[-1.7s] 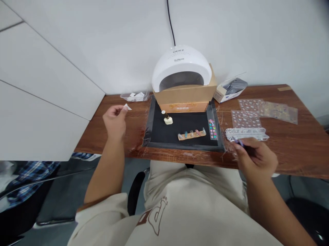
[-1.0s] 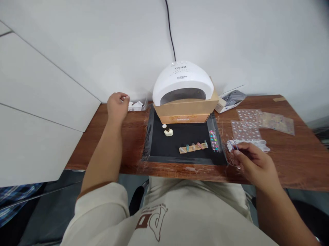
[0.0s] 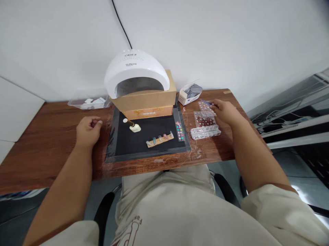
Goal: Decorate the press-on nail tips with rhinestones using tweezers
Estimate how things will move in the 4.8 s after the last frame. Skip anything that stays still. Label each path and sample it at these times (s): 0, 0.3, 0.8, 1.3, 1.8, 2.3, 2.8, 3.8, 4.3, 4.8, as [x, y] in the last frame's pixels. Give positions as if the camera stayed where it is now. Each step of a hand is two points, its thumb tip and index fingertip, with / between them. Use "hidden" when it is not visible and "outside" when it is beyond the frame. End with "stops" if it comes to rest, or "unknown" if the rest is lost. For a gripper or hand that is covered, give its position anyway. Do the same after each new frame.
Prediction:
purple tweezers: [210, 105] [207, 106] [231, 122] [232, 158] [224, 147] [220, 143] [219, 141] stops
right hand: [210, 107]/[208, 104] [208, 109]/[208, 108] [229, 133]/[231, 128] [224, 159]/[224, 152] [220, 148]/[214, 145] [212, 143]/[207, 139] [212, 140]/[208, 137] stops

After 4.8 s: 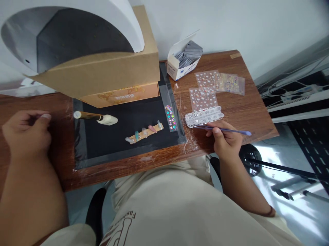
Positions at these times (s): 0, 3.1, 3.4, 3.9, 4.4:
purple tweezers: [221, 129] [218, 135] [219, 135] [225, 140] [191, 132]
right hand: [213, 128]/[206, 126] [206, 132]/[203, 134] [206, 131]/[203, 133] [212, 138]/[207, 138] [177, 132]/[172, 136]

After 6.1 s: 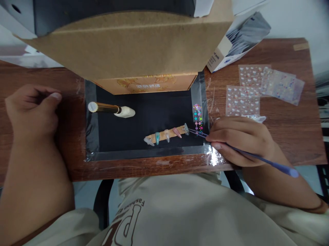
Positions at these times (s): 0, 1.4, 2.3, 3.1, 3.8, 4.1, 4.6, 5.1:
purple tweezers: [238, 150] [246, 150] [247, 148] [243, 149] stops
right hand: [213, 143]/[210, 147] [219, 144]/[217, 147] [218, 141]/[216, 143] [216, 142]/[215, 144] [212, 143]/[210, 145] stops

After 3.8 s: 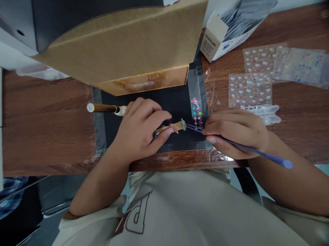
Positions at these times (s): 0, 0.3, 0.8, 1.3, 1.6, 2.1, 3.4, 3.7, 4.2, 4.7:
purple tweezers: [235, 143] [236, 144] [238, 146] [238, 144] [238, 146] [242, 147] hidden [264, 133] stops
left hand: [173, 130]/[170, 120] [173, 130]/[171, 120] [173, 130]/[170, 120] [173, 130]/[170, 119] [173, 130]/[169, 119] [173, 134]/[172, 125] [179, 139]/[182, 128] stops

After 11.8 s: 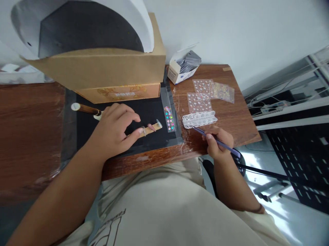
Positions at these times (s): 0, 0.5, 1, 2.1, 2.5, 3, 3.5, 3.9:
purple tweezers: [216, 141] [212, 137] [212, 138] [212, 139] [213, 140] [211, 143] [211, 147] [200, 164]
right hand: [205, 135]/[204, 137] [202, 133]/[201, 137] [202, 133]/[200, 136] [202, 135]/[200, 136] [203, 136]/[201, 137] [200, 142]/[197, 141] [202, 143]/[200, 143] [192, 165]/[188, 165]

